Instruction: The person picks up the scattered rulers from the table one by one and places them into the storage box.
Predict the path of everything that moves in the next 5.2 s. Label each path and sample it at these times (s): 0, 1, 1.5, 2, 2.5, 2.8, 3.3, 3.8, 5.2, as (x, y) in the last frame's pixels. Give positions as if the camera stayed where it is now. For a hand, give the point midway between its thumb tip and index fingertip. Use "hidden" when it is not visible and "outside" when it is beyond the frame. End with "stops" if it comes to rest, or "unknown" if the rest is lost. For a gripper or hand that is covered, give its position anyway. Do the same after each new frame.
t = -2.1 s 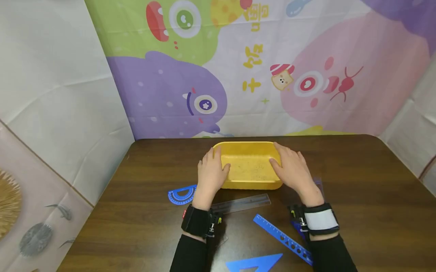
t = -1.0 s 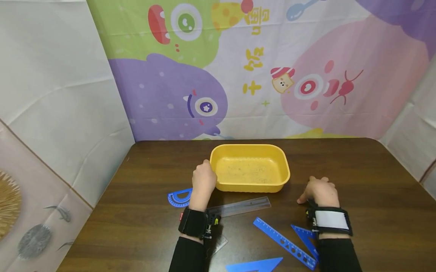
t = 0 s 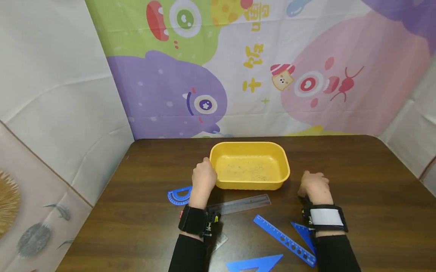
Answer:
clear plastic protractor: hidden hidden hidden hidden (311, 162) (306, 155) (289, 151) (277, 154) (260, 166)
right hand: (299, 183) (300, 184) (307, 177) (309, 173) (310, 164) (307, 157) (290, 151) (278, 154) (263, 163)

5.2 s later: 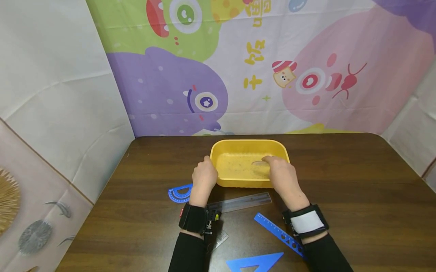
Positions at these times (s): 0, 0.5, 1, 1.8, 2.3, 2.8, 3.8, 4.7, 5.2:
clear plastic protractor: (262, 164) (259, 171) (257, 173) (257, 175) stops
right hand: (264, 161) (259, 166) (257, 169) (257, 169) (255, 162) (249, 168) (287, 206) (297, 227) (298, 229)

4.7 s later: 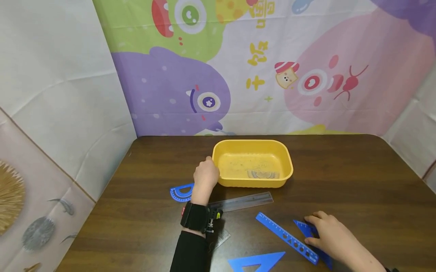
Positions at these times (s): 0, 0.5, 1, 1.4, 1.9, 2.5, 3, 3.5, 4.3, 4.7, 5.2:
small blue set square: (310, 233) (308, 232) (307, 231) (306, 230) (307, 230) (300, 209) (283, 186) (270, 175) (261, 171) (257, 167) (256, 167)
right hand: (298, 226) (300, 228) (300, 228) (302, 229) (302, 227) (294, 206) (279, 182) (265, 172) (257, 168) (254, 165) (252, 165)

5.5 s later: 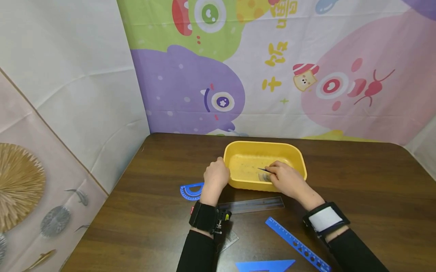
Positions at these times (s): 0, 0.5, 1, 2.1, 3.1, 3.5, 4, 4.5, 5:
small blue set square: (268, 171) (270, 176) (274, 177) stops
blue straight ruler: (298, 245) (298, 245) (298, 245) (293, 240) (287, 235) (285, 234) (284, 232) (286, 227) (285, 215)
right hand: (263, 168) (263, 169) (264, 172) (280, 228) (280, 232) (282, 231) (283, 229) (286, 226) (282, 211)

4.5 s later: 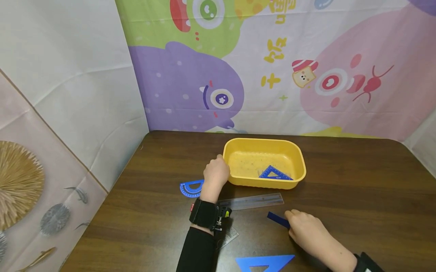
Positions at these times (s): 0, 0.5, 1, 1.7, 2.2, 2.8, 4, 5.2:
blue straight ruler: (285, 224) (284, 212) (289, 200) (284, 178) (272, 175) (269, 176) hidden hidden
right hand: (286, 222) (281, 207) (275, 193) (272, 174) (262, 172) (256, 172) (258, 173) (261, 179)

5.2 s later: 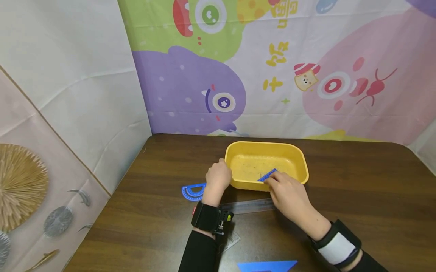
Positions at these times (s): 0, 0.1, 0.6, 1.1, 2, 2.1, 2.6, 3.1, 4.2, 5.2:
long blue set square: (267, 267) (267, 267) (267, 267) (267, 267) (260, 268) (259, 267) (259, 266) (259, 267) (261, 260) (271, 182)
right hand: (263, 182) (264, 184) (263, 199) (259, 231) (253, 260) (253, 262) (255, 262) (253, 261) (258, 250) (269, 180)

